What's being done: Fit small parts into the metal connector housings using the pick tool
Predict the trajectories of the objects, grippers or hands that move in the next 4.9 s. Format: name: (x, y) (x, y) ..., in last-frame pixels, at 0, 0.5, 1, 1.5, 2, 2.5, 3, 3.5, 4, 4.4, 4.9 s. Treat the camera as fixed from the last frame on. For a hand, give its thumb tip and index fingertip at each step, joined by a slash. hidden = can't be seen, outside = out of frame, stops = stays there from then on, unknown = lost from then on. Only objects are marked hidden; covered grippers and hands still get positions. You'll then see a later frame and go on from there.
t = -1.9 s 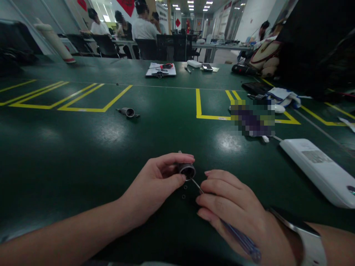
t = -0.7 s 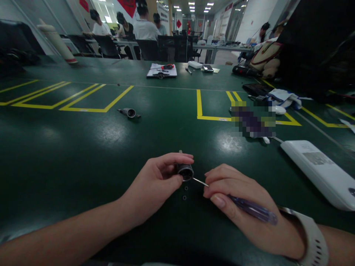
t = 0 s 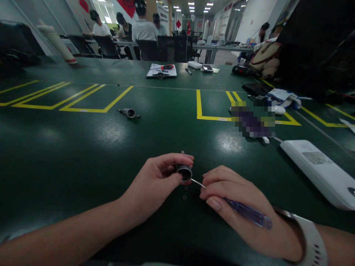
purple-handled pick tool: (233, 205) (231, 203) (229, 184) (229, 205) (224, 218) (228, 184) (217, 210) (226, 220) (220, 220) stops
metal connector housing: (184, 171) (184, 172) (185, 171) (183, 167) (183, 170) (177, 159) (176, 157) (183, 163) (184, 168) stops
small metal ring: (186, 188) (186, 188) (186, 188) (186, 188) (186, 188) (186, 188) (187, 171) hidden hidden hidden hidden
left hand: (189, 175)/(194, 165) (187, 177)/(195, 168) (186, 177)/(196, 167) (187, 173)/(194, 160) (185, 173)/(193, 165) (185, 166)/(185, 149) (185, 158)/(182, 145) (190, 170)/(191, 152) (191, 170)/(196, 158) (191, 170)/(196, 155) (187, 167)/(196, 160)
right hand: (211, 201)/(203, 207) (209, 201)/(199, 203) (208, 183)/(201, 193) (209, 200)/(199, 201) (206, 208)/(196, 209) (209, 178)/(208, 198) (204, 202)/(197, 206) (206, 205)/(199, 202) (199, 202)/(193, 201) (200, 205)/(195, 204) (204, 206)/(195, 205)

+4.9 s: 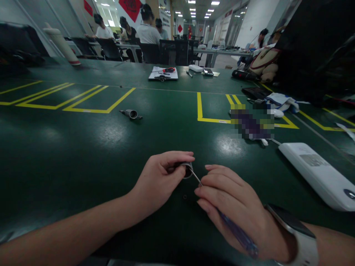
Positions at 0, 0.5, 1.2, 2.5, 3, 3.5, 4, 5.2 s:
purple-handled pick tool: (223, 216) (222, 187) (232, 215) (225, 220) (224, 219) (225, 221) (225, 216) (225, 202)
metal connector housing: (186, 169) (180, 145) (183, 151) (189, 168) (189, 169) (188, 167) (187, 167) (186, 163)
small metal ring: (185, 197) (185, 197) (188, 171) hidden hidden hidden hidden hidden
left hand: (189, 166)/(197, 159) (185, 153)/(182, 139) (186, 155)/(184, 144) (188, 167)/(199, 159) (189, 168)/(200, 160) (188, 166)/(198, 158) (188, 165)/(197, 158) (187, 162)/(192, 152)
right hand: (205, 203)/(197, 202) (206, 185)/(205, 205) (211, 206)/(203, 210) (203, 203)/(200, 208) (203, 201)/(198, 207) (203, 202)/(197, 205) (206, 201)/(197, 203) (208, 195)/(196, 190)

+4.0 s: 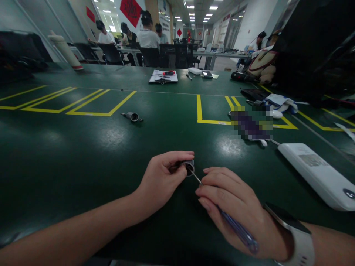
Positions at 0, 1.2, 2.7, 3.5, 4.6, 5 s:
purple-handled pick tool: (224, 214) (224, 201) (213, 138) (200, 123) (197, 129) (201, 124)
metal connector housing: (187, 168) (186, 163) (170, 124) (173, 120) (175, 128) (174, 127)
left hand: (188, 166)/(196, 159) (187, 163)/(192, 153) (177, 131)/(173, 116) (183, 126)/(176, 124) (179, 129)/(178, 130) (179, 128)/(178, 130)
right hand: (205, 200)/(197, 202) (208, 195)/(196, 190) (197, 135)/(194, 136) (191, 118)/(188, 126) (186, 126)/(186, 134) (192, 118)/(189, 128)

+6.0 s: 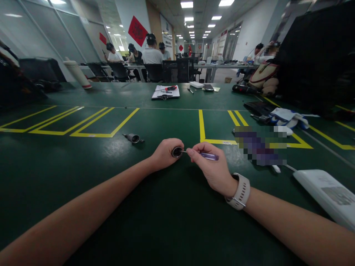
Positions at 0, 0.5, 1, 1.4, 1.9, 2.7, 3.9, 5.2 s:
purple-handled pick tool: (202, 154) (204, 152) (197, 148) (199, 146) (200, 148) (203, 149) (201, 148) (198, 151)
right hand: (189, 152)/(191, 156) (189, 147)/(193, 157) (184, 141)/(184, 150) (187, 141)/(186, 148) (191, 139)/(187, 147) (189, 141)/(187, 151) (193, 141)/(193, 150) (187, 144)/(183, 153)

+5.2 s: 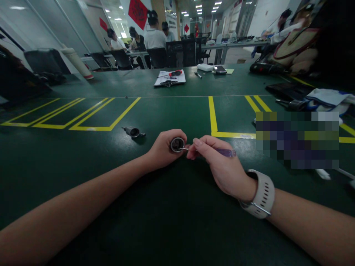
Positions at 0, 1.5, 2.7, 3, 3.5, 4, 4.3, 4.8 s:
purple-handled pick tool: (213, 151) (215, 159) (216, 145) (216, 145) (217, 148) (225, 150) (215, 154) (212, 163)
metal connector housing: (177, 145) (181, 150) stops
right hand: (196, 141)/(190, 153) (194, 146)/(194, 161) (200, 136)/(199, 149) (203, 135)/(204, 148) (198, 140)/(199, 154) (205, 137)/(204, 154) (194, 144)/(192, 158) (192, 150)/(195, 164)

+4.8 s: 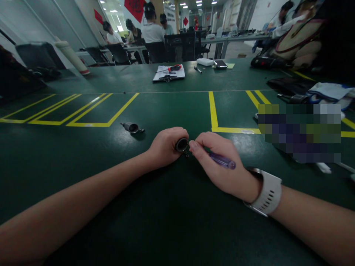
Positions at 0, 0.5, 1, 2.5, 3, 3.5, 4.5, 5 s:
purple-handled pick tool: (213, 157) (223, 140) (216, 141) (298, 83) (293, 97) (276, 105) (214, 137) (225, 142)
metal connector housing: (182, 145) (182, 145) (183, 147) (177, 142) (146, 146) (119, 150) (107, 151) (107, 151)
metal connector housing: (293, 99) (293, 99) (293, 99) (296, 98) hidden hidden (189, 140) (174, 144)
left hand: (185, 145)/(185, 146) (184, 145)/(185, 147) (184, 146)/(184, 149) (207, 158)/(204, 161) (147, 156)/(151, 157) (128, 152)/(133, 147) (190, 151)/(192, 134) (186, 149)/(180, 146)
right hand: (192, 144)/(195, 158) (202, 131)/(200, 146) (200, 131)/(200, 145) (286, 86)/(290, 85) (289, 103)/(288, 103) unknown

